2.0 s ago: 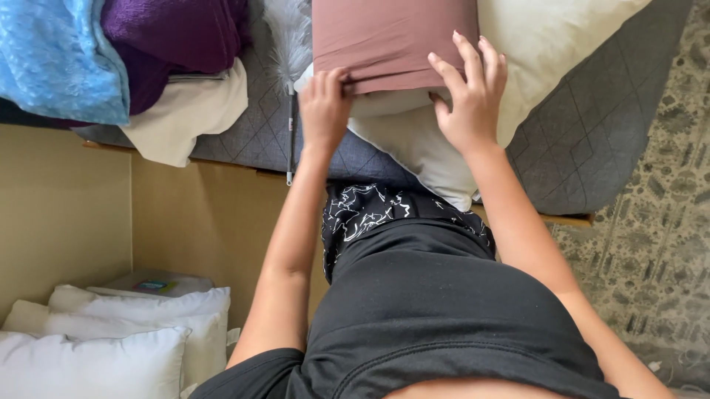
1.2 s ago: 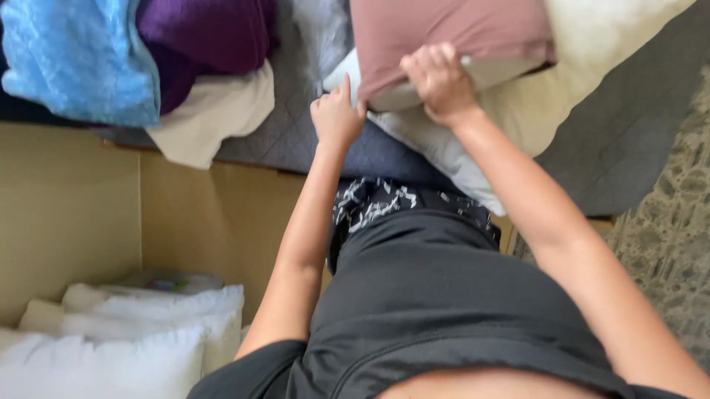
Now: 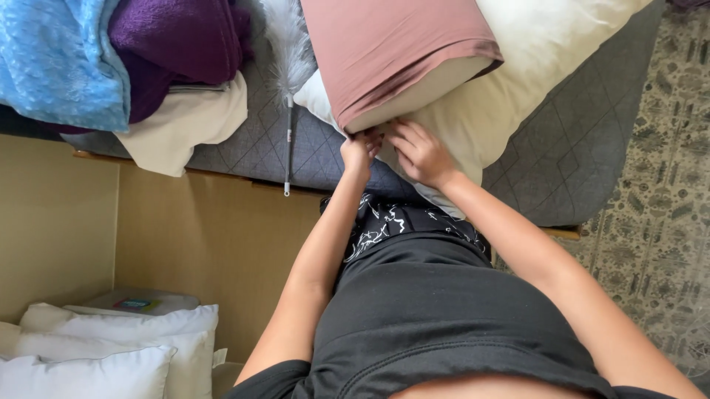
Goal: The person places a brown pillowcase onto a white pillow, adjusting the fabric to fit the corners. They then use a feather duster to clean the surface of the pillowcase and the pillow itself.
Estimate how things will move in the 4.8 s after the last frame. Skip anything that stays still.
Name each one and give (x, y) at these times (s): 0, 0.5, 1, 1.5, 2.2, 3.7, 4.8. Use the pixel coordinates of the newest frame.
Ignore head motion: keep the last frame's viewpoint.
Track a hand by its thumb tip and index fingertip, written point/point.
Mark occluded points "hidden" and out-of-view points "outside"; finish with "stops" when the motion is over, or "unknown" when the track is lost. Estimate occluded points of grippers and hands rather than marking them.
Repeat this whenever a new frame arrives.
pillow in brown pillowcase: (394, 44) (402, 43) (404, 35) (428, 41) (430, 40) (410, 59) (406, 53)
left hand: (351, 126)/(368, 127) (370, 136)/(376, 148) (387, 135)/(393, 131) (401, 131)/(399, 120) (370, 146)/(377, 137) (384, 151)/(373, 133) (404, 119)/(391, 82)
right hand: (400, 152)/(390, 136) (394, 133)/(395, 115) (391, 136)/(393, 123) (412, 152)/(408, 125) (385, 115)/(374, 93) (418, 170)/(413, 156) (427, 155)/(423, 135)

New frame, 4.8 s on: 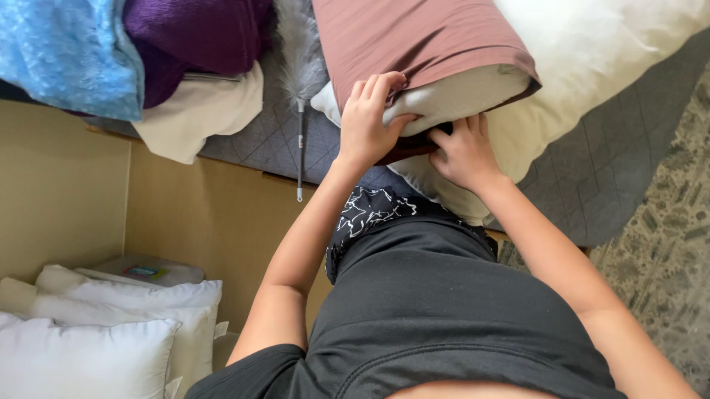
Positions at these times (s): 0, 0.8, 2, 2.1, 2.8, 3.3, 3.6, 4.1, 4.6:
pillow in brown pillowcase: (419, 50) (418, 51) (421, 60) (413, 59) (407, 60) (411, 59) (412, 64) (415, 68) (425, 66)
left hand: (411, 118)/(401, 79) (432, 131)/(461, 97) (375, 108)/(373, 87) (443, 169)/(432, 143) (463, 137)/(475, 113) (454, 143)/(466, 133) (448, 147)/(452, 141) (460, 139)/(464, 131) (468, 142)/(467, 131)
right hand: (433, 155)/(430, 135) (441, 157)/(453, 148) (436, 138)/(448, 127) (439, 136)/(443, 125) (437, 164)/(445, 139) (448, 178)/(461, 159) (440, 175)/(452, 160) (458, 173)/(462, 151) (505, 138)/(512, 121)

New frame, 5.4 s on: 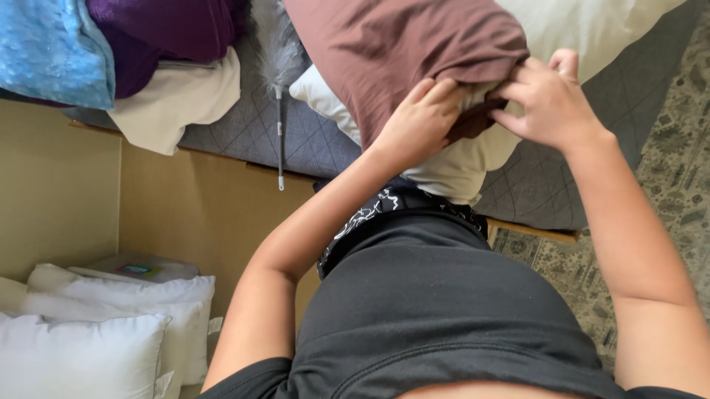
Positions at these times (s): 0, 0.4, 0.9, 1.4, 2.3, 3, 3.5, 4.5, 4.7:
pillow in brown pillowcase: (405, 47) (409, 51) (414, 51) (405, 49) (400, 54) (403, 52) (397, 54) (375, 58) (378, 54)
left hand: (448, 140)/(452, 111) (453, 143)/(462, 123) (438, 143)/(441, 104) (433, 139)/(422, 125) (440, 151)/(435, 134) (411, 129)/(402, 116) (354, 132)/(355, 117) (308, 163)/(304, 143) (319, 142)/(297, 101)
right hand: (494, 120)/(497, 103) (501, 114)/(493, 83) (513, 94)/(514, 83) (507, 101)/(516, 85) (502, 75)/(531, 45) (521, 54)/(523, 48) (505, 89)/(501, 82) (480, 125)/(476, 115) (486, 115)/(483, 108)

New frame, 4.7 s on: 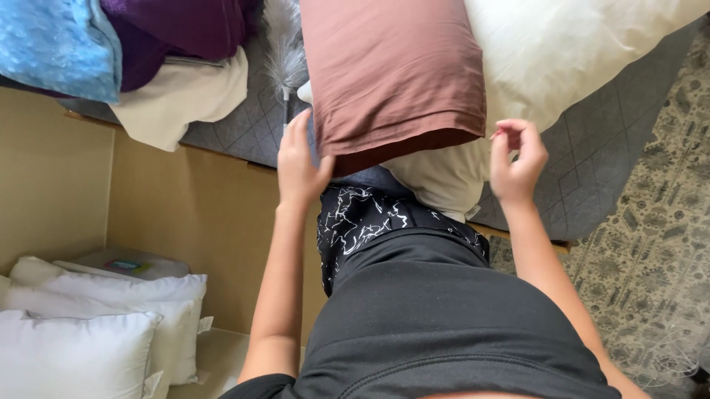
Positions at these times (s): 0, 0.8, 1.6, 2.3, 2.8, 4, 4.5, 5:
pillow in brown pillowcase: (393, 69) (381, 61) (368, 56) (380, 56) (375, 48) outside (489, 64) (496, 65)
left hand: (328, 152)/(310, 112) (467, 156)/(451, 148) (453, 160)/(435, 157) (420, 162)/(426, 150) (410, 127)/(408, 103) (440, 173)/(387, 89) (360, 114)/(378, 107) (358, 97)/(350, 88)
right hand: (496, 134)/(494, 127) (432, 121)/(442, 113) (441, 130)/(453, 114) (431, 150)/(446, 126) (503, 107)/(499, 101) (486, 61)/outside (362, 108)/(364, 56) (477, 88)/(496, 48)

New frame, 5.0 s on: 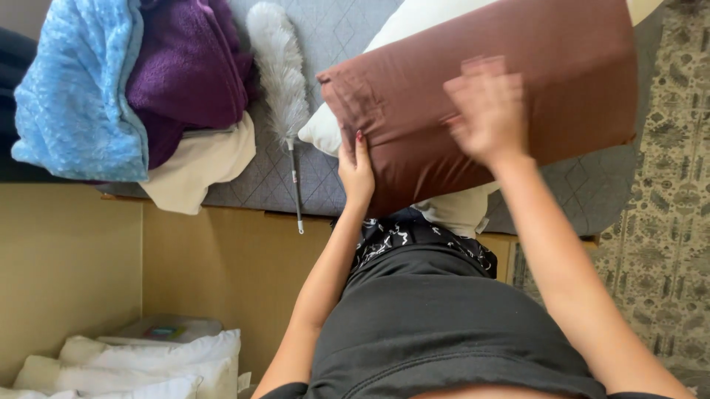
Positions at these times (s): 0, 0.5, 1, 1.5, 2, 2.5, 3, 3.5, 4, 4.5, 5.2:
pillow in brown pillowcase: (483, 94) (497, 105) (489, 117) (489, 117) (489, 117) (489, 117) (491, 117) (483, 113) (473, 120) (486, 121) (498, 129)
gray feather duster: (283, 94) (283, 94) (283, 94) (301, 97) (291, 75) (544, 89) (399, 109) (663, 130) (603, 117) (704, 172) outside
left hand: (361, 139)/(352, 132) (351, 129)/(344, 124) (308, 140)/(326, 144) (313, 190)/(296, 185) (314, 164)/(319, 170) (442, 178)/(448, 160) (328, 96)/(330, 107) (331, 99)/(343, 107) (332, 105)/(339, 116) (344, 77)/(342, 50) (470, 36)/(433, 55)
right hand: (468, 110)/(478, 73) (443, 152)/(469, 114) (656, 172)/(643, 184) (582, 193)/(588, 187) (505, 145)/(504, 137) (501, 109)/(511, 96) (446, 176)/(453, 162) (600, 180)/(594, 177) (579, 171)/(569, 175) (625, 157)/(616, 160) (617, 189)/(608, 173)

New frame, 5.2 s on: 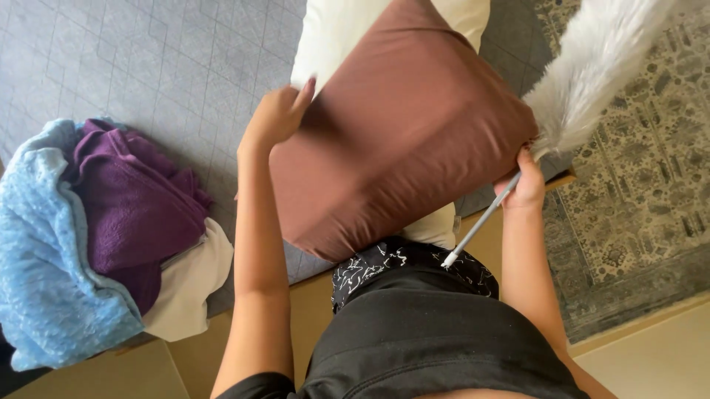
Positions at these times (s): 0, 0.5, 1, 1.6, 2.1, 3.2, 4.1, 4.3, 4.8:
pillow in brown pillowcase: (394, 139) (399, 136) (394, 131) (371, 127) (370, 110) (357, 116) (375, 110) (367, 122) (372, 114)
gray feather duster: (582, 83) (589, 87) (601, 70) (571, 55) (300, 211) (505, 97) (360, 229) (395, 137) (324, 195)
right hand: (524, 145)/(514, 130) (526, 147)/(523, 126) (528, 106)/(534, 109) (540, 87)/(529, 100) (376, 212)/(384, 212) (493, 156)/(491, 166) (427, 226)/(428, 222) (438, 197)/(439, 199) (401, 218)/(403, 217)

